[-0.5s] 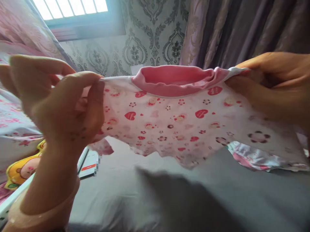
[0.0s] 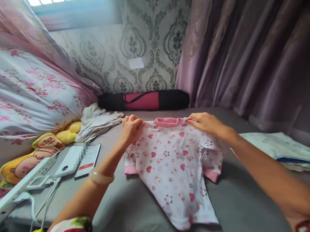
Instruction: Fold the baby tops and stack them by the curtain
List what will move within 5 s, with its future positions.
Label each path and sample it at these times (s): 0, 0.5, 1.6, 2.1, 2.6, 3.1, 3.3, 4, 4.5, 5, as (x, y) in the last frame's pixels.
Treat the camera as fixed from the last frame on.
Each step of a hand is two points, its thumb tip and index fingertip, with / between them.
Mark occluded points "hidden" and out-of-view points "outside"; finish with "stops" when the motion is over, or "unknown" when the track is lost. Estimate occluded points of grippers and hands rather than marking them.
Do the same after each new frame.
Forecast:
pink patterned long-sleeved baby top: (172, 164) (170, 154) (166, 142) (166, 141) (171, 138) (167, 136) stops
left hand: (145, 123)/(143, 125) (150, 126)/(149, 128) (155, 121)/(155, 122) (154, 122)/(153, 121) (170, 124)/(171, 123) (180, 126)/(181, 125) (182, 126)/(181, 124) (187, 126)/(184, 123) stops
right hand: (188, 120)/(189, 122) (181, 126)/(182, 126) (168, 119)/(168, 119) (170, 119)/(169, 117) (199, 134)/(202, 137) (202, 128)/(202, 129) (198, 137)/(198, 135) (219, 127)/(216, 128) (191, 124)/(188, 122) (188, 125)/(188, 123)

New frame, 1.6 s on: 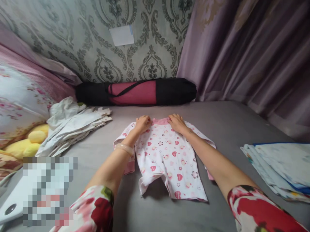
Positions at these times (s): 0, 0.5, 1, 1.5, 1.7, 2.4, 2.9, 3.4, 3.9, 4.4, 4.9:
pink patterned long-sleeved baby top: (165, 153) (165, 151) (172, 155) (168, 152) (168, 152) (166, 149) stops
left hand: (151, 121)/(150, 122) (150, 122)/(149, 121) (170, 127)/(171, 124) (184, 130)/(184, 128) (187, 129)/(184, 126) (193, 131)/(188, 124) (191, 130)/(188, 125) (191, 131)/(188, 124) (190, 131)/(188, 124) (186, 131)/(184, 122) (184, 132)/(185, 124)
right hand: (168, 120)/(167, 118) (170, 119)/(169, 116) (209, 143)/(212, 145) (214, 134)/(213, 135) (210, 151)/(209, 145) (235, 132)/(230, 132) (198, 127)/(194, 124) (193, 129)/(193, 124) (214, 128)/(215, 125) (195, 129)/(193, 123) (188, 132)/(185, 124)

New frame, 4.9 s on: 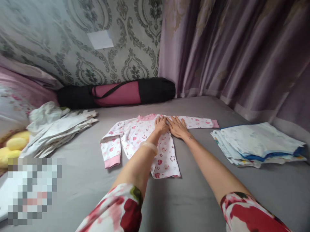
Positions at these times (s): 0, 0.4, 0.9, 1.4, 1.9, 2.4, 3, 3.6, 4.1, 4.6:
left hand: (166, 125)/(167, 118) (138, 120)/(139, 120) (112, 134)/(106, 133) (114, 140)/(106, 143) (113, 141)/(107, 143) (107, 145)/(105, 144) (86, 128)/(92, 123) (88, 138)/(88, 135) (119, 127)/(121, 122) (114, 129)/(113, 125)
right hand: (169, 124)/(167, 118) (169, 124)/(167, 118) (152, 122)/(153, 116) (150, 122)/(152, 115) (128, 124)/(133, 119) stops

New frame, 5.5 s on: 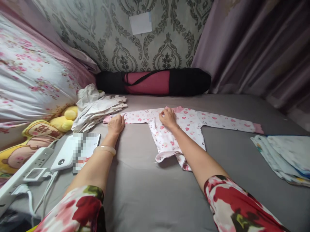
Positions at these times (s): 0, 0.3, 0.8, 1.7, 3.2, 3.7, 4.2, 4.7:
pink patterned long-sleeved baby top: (177, 133) (177, 133) (177, 133) (177, 136) (175, 143) stops
left hand: (123, 117)/(121, 119) (126, 123)/(125, 121) (153, 140)/(149, 144) (154, 155)/(154, 155) (143, 144)/(137, 151) (149, 133)/(148, 136) (147, 130)/(143, 128) (151, 132)/(151, 130)
right hand: (160, 114)/(162, 113) (160, 115)/(161, 114) (177, 130)/(172, 129) (206, 168)/(197, 165) (210, 158)/(204, 161) (188, 137)/(189, 127) (188, 137)/(190, 127) (184, 136)/(186, 127)

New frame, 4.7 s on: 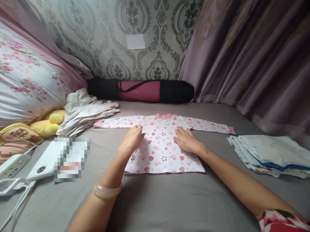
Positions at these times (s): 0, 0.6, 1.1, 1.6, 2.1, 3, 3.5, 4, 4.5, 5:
left hand: (143, 134)/(144, 132) (152, 137)/(145, 129) (152, 137)/(146, 129) (152, 137)/(145, 129) (152, 137)/(143, 128) (146, 136)/(142, 129) (146, 148)/(142, 137) (138, 154)/(139, 147) (155, 155)/(150, 143) (146, 154)/(141, 147)
right hand: (174, 138)/(175, 130) (168, 121)/(174, 116) (161, 122)/(168, 117) (149, 126)/(151, 120) (144, 125)/(143, 119) (172, 140)/(172, 131) (185, 159)/(180, 144) (187, 157)/(178, 150) (164, 156)/(164, 143) (184, 152)/(184, 140)

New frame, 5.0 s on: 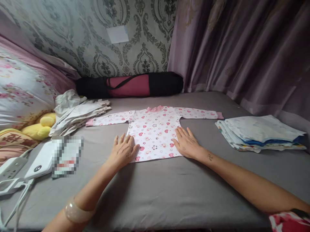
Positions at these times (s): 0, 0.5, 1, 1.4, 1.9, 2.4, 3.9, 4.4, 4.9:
pink patterned long-sleeved baby top: (155, 132) (155, 132) (155, 132) (155, 132) (155, 132) (155, 132) (159, 134) (165, 130) (167, 127)
left hand: (138, 145)/(134, 139) (153, 120)/(149, 115) (150, 115)/(146, 111) (150, 115)/(146, 111) (150, 115)/(146, 111) (150, 115)/(146, 111) (150, 114)/(149, 110) (177, 113)/(177, 109) (182, 116)/(178, 109)
right hand: (173, 139)/(175, 129) (162, 118)/(166, 113) (162, 114)/(166, 109) (169, 110)/(169, 106) (172, 115)/(174, 110) (206, 105)/(206, 103) (211, 112)/(212, 111) (211, 97)/(214, 98) (216, 87)/(221, 90)

